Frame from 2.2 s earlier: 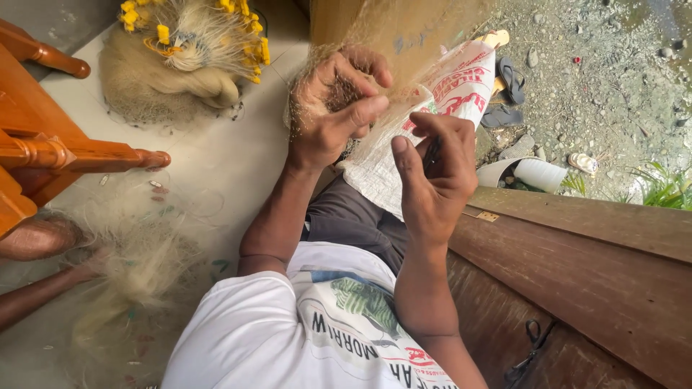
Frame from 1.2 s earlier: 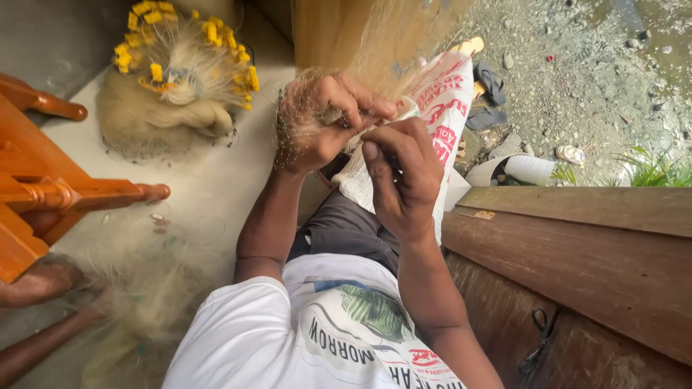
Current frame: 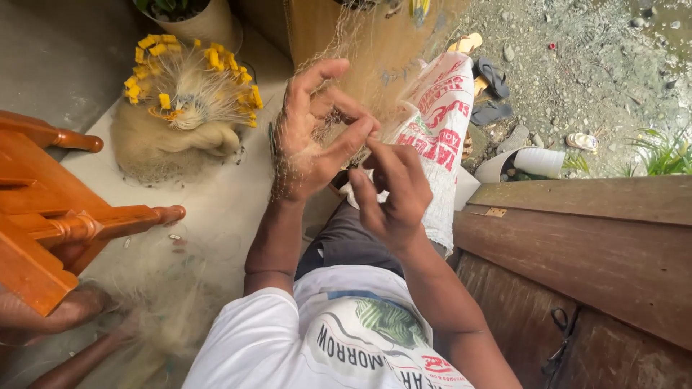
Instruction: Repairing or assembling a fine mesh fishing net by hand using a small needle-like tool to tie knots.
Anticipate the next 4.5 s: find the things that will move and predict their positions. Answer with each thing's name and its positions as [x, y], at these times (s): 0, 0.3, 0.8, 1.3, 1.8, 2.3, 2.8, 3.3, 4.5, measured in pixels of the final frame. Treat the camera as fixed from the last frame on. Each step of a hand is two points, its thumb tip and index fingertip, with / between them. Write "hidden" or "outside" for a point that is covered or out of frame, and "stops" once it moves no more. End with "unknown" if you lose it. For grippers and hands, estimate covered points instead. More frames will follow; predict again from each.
fine mesh fishing net: [351, 92] [343, 107] [332, 106] [332, 110] [329, 110] [328, 112] [325, 110] stops
small black needle-like tool: hidden hidden [385, 128] [382, 133] [382, 134] [384, 135] [393, 137] [403, 140] [429, 134]
left hand: [368, 126]/[340, 66] [367, 137]/[339, 89] [365, 140]/[339, 95] [364, 143]/[346, 102] [364, 144]/[344, 103] [367, 148]/[347, 108] [364, 143]/[340, 105] [346, 128]/[348, 121] [341, 122]/[341, 113]
right hand: [360, 170]/[372, 140] [432, 141]/[425, 112] [373, 135]/[378, 115] [376, 140]/[377, 119] [375, 140]/[378, 121] [375, 142]/[378, 122] [390, 142]/[392, 116] [373, 132]/[371, 133] [395, 125]/[404, 111]

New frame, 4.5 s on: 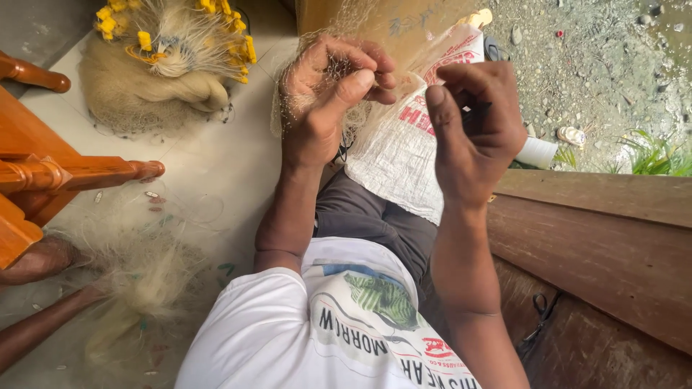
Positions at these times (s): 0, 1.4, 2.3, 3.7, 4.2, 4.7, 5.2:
small black needle-like tool: [465, 103] [437, 100] [453, 109] [465, 121] [473, 131] [568, 236] [471, 156]
left hand: [366, 79]/[366, 68] [367, 82]/[356, 71] [384, 88]/[344, 77] [416, 116]/[421, 30] [406, 101]/[403, 83] [411, 90]/[406, 78] [402, 91]/[395, 83]
right hand: [428, 89]/[438, 73] [397, 88]/[401, 95] [414, 98]/[415, 100] [432, 96]/[431, 100] [438, 103]/[440, 98] [527, 192]/[536, 168] [431, 133]/[426, 127]

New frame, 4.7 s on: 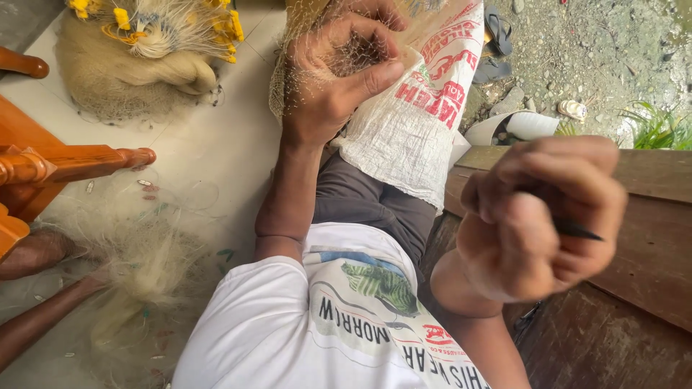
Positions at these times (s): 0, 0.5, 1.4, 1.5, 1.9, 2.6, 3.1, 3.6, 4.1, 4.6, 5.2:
fine mesh fishing net: [341, 49] [343, 49] [343, 53] [343, 52] [352, 53] [354, 55] [356, 51] [354, 56] [349, 58] [351, 60] [341, 62]
small black needle-like tool: [573, 230] [468, 143] [507, 121] [470, 133] [463, 120] [453, 100] [448, 99] [437, 98] [439, 104] [445, 109] [452, 105]
left hand: [402, 71]/[396, 58] [393, 72]/[385, 64] [402, 69]/[394, 66] [402, 69]/[393, 66] [394, 75]/[391, 63] [397, 72]/[384, 62] [373, 75]/[370, 54] [382, 77]/[375, 66] [387, 81]/[367, 72] [394, 89]/[372, 82] [381, 94]/[363, 84]
right hand: [528, 182]/[539, 156] [424, 118]/[420, 112] [456, 98]/[448, 97] [425, 99]/[418, 91] [403, 84]/[401, 67] [409, 73]/[406, 58] [413, 67]/[407, 67] [405, 66]/[409, 57] [404, 81]/[405, 67] [409, 84]/[405, 62] [412, 83]/[408, 73]

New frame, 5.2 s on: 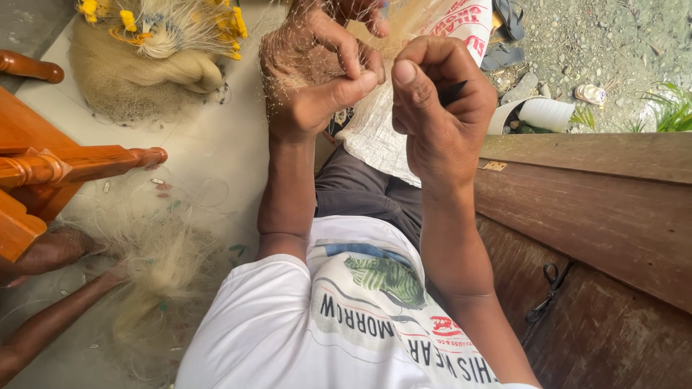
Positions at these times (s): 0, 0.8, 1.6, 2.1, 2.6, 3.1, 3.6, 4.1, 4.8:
fine mesh fishing net: [333, 52] [338, 53] [338, 50] [339, 54] [342, 61] [364, 46] [359, 44] [350, 45] [303, 53]
small black needle-like tool: [451, 92] [450, 90] [428, 91] [418, 97] [487, 143] [318, 293] [213, 283] [295, 174] [377, 64]
left hand: [376, 83]/[357, 74] [381, 72]/[367, 64] [374, 60]/[354, 52] [350, 73]/[330, 62] [352, 93]/[338, 77] [364, 75]/[349, 72] [391, 101]/[363, 91] [330, 59]/[332, 70] [330, 67]/[341, 76]
right hand: [407, 70]/[404, 61] [405, 69]/[403, 64] [396, 64]/[394, 60] [385, 77]/[381, 74] [442, 108]/[441, 99] [267, 314]/[234, 302] [188, 324]/[146, 256] [352, 212]/[353, 209] [388, 65]/[379, 54]

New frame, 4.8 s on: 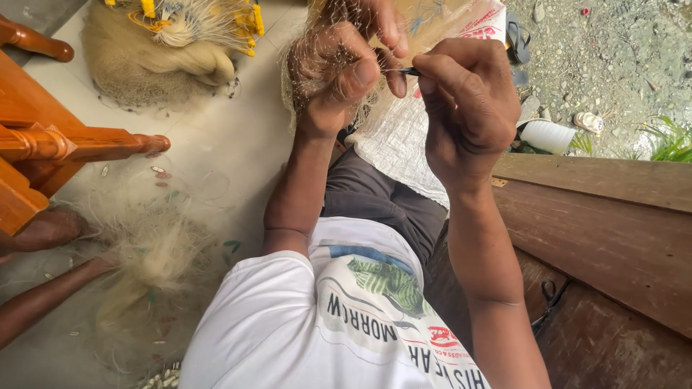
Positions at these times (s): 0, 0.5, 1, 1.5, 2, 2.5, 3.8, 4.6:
small black needle-like tool: [412, 71] [404, 84] [411, 163] [415, 82] [409, 91] [407, 90] [406, 95] [487, 140]
left hand: [372, 70]/[378, 80] [385, 80]/[380, 89] [371, 76]/[367, 85] [371, 84]/[366, 90] [374, 91]/[369, 92] [380, 94]/[370, 96] [383, 98]/[371, 100] [412, 107]/[391, 92]
right hand: [420, 74]/[416, 62] [411, 94]/[418, 67] [402, 218]/[411, 213] [418, 82]/[415, 71] [409, 94]/[416, 83] [413, 92]/[420, 83] [414, 93]/[421, 89] [514, 165]/[530, 146]

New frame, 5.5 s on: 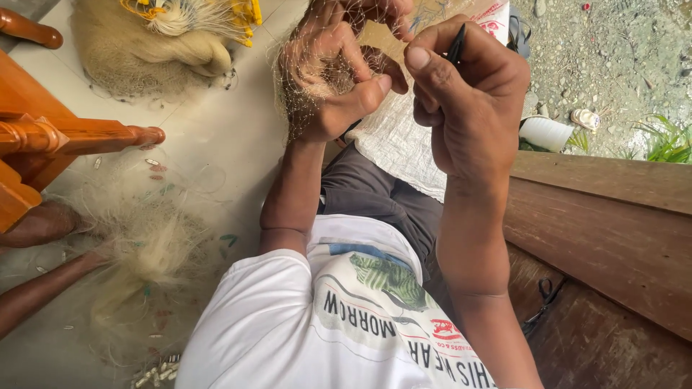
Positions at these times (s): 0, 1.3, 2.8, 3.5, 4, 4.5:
fine mesh fishing net: [341, 59] [334, 57] [308, 53] stops
small black needle-like tool: [455, 49] [453, 75] [415, 23] [421, 51] [426, 69] [436, 95]
left hand: [389, 84]/[366, 89] [381, 65]/[359, 73] [359, 56]/[332, 57] [335, 63]/[301, 65] [339, 76]/[305, 78] [342, 61]/[308, 63]
right hand: [421, 56]/[420, 57] [401, 79]/[408, 69] [383, 25]/[380, 26] [387, 48]/[377, 34] [382, 74]/[378, 57] [391, 85]/[397, 61]

